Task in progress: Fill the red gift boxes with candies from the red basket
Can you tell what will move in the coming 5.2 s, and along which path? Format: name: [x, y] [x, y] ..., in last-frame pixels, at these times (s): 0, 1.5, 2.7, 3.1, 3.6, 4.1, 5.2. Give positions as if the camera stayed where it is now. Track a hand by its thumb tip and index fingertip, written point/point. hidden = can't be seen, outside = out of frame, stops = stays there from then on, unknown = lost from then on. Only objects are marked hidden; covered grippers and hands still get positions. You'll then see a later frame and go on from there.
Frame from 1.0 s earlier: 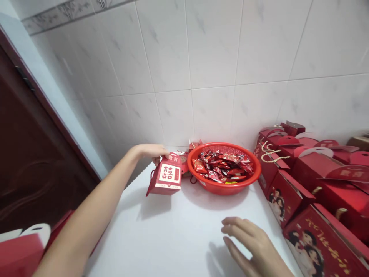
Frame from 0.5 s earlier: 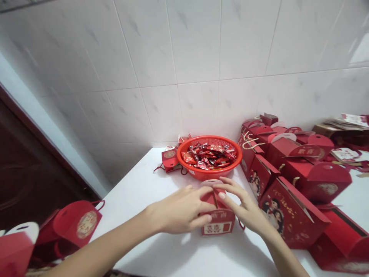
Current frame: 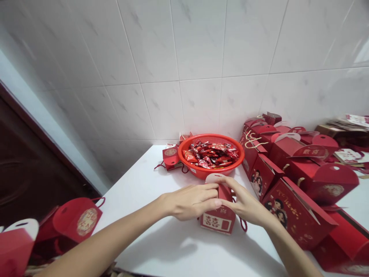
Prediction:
red gift box with double-happiness label: [219, 209] [206, 216] [210, 198] stops
red-orange snack packet: hidden hidden [209, 141] [241, 165] [247, 173] stops
left hand: [222, 201]/[213, 212] [197, 241]/[207, 184] [210, 142]/[209, 146] [234, 172]/[247, 168] [206, 164]/[212, 158] [210, 158]/[212, 152] [209, 152]/[210, 155]
right hand: [215, 199]/[212, 183] [221, 203]/[210, 184] [236, 178]/[232, 179] [244, 170]/[235, 163] [247, 169]/[242, 165] [247, 170]/[241, 166] [244, 171]/[239, 167]

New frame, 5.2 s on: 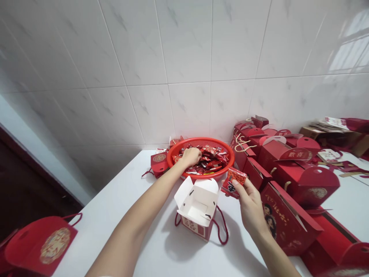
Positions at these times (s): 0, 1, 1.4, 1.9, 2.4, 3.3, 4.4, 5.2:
red-orange snack packet: [234, 182] [236, 183] [237, 182] [246, 182] [243, 184] stops
red-orange snack packet with yellow picture: hidden [199, 154] [222, 171] [233, 171] [230, 174] stops
left hand: [199, 157]/[201, 160] [200, 146]/[196, 152] [224, 156]/[223, 160] [204, 162]/[210, 153] [206, 166]/[209, 159] [202, 161]/[206, 160] [198, 155]/[198, 145] [200, 154]/[197, 154]
right hand: [233, 178]/[228, 174] [235, 178]/[231, 176] [236, 178]/[232, 169] [245, 175]/[239, 171] [240, 176]/[236, 171] stops

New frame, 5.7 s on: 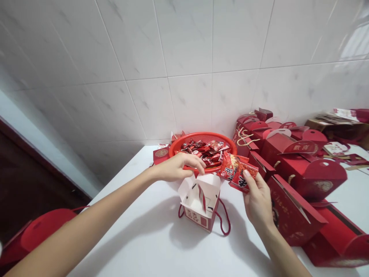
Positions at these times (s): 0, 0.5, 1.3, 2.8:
red gift box with double-happiness label: [200, 204] [198, 207] [198, 204] [196, 212]
red-orange snack packet: [244, 176] [215, 184] hidden hidden
red-orange snack packet with yellow picture: [231, 167] [198, 184] [200, 203] hidden
left hand: [194, 173]/[202, 179] [189, 207]/[197, 187] [189, 212]/[195, 176] [194, 210]/[190, 202]
right hand: [244, 171]/[239, 167] [212, 176]/[203, 170] [216, 178]/[215, 175] [208, 201]/[209, 181]

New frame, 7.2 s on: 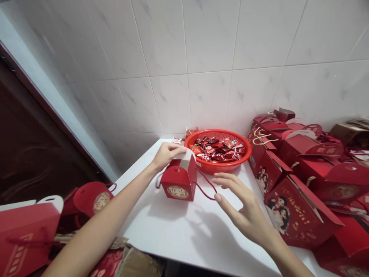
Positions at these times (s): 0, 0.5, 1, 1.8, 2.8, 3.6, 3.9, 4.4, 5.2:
red gift box with round gold emblem: [180, 178] [205, 195] [205, 198] [210, 196] [216, 190] stops
pastel pink and blue snack packet: hidden hidden hidden hidden hidden [230, 131] [232, 138] [253, 165] [247, 171]
red wrapped candy: hidden hidden hidden hidden hidden hidden hidden [231, 170] [214, 186]
left hand: [184, 146]/[182, 152] [211, 182]/[212, 170] [200, 183]/[210, 172] [196, 197]/[209, 175] [223, 148]/[234, 142] [229, 132]/[227, 138] [230, 135]/[223, 143] [245, 155]/[235, 165] [215, 175]/[218, 160]
right hand: [219, 195]/[213, 186] [210, 189]/[206, 184] [220, 185]/[212, 180] [215, 214]/[212, 176] [240, 174]/[236, 173] [240, 174]/[235, 173] [241, 171]/[238, 166] [246, 166]/[239, 165] [237, 172]/[232, 171]

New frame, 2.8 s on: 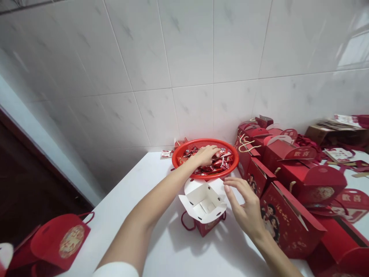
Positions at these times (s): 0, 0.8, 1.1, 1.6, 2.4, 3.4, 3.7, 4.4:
red gift box with round gold emblem: [204, 208] [204, 208] [204, 208] [204, 208] [205, 209] [203, 207] [203, 207] [189, 213]
pastel pink and blue snack packet: hidden [216, 142] [218, 149] [238, 176] [233, 184] [201, 208] stops
red wrapped candy: hidden hidden hidden [217, 185] [202, 204] [198, 197] [198, 197] hidden
left hand: [211, 159]/[221, 152] [215, 143]/[214, 148] [214, 147]/[210, 154] [229, 168]/[221, 178] [202, 191]/[205, 174] [193, 212]/[204, 183] [192, 212]/[202, 182] [192, 182]/[196, 185]
right hand: [227, 187]/[223, 186] [227, 187]/[222, 186] [228, 184]/[225, 179] [231, 179]/[226, 177] [223, 187]/[219, 185] [221, 188]/[221, 182] [218, 194]/[219, 183] [202, 231]/[194, 211]

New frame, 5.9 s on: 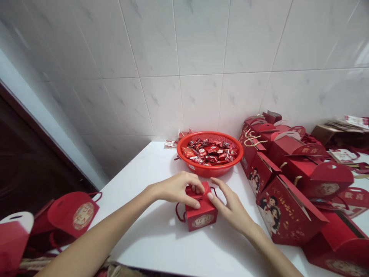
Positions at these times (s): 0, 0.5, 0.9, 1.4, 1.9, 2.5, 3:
red gift box with round gold emblem: [200, 208] [200, 207] [202, 199] [202, 201] [203, 202] [206, 203] hidden
left hand: [201, 210]/[204, 199] [198, 196]/[198, 191] [201, 189]/[197, 187] [204, 181]/[207, 173] [202, 184]/[215, 182] [205, 184]/[214, 177] [205, 179]/[209, 175]
right hand: [209, 194]/[208, 181] [222, 187]/[221, 182] [214, 207]/[211, 209] [210, 204]/[210, 195] [204, 191]/[201, 194] [209, 181]/[207, 184] unknown

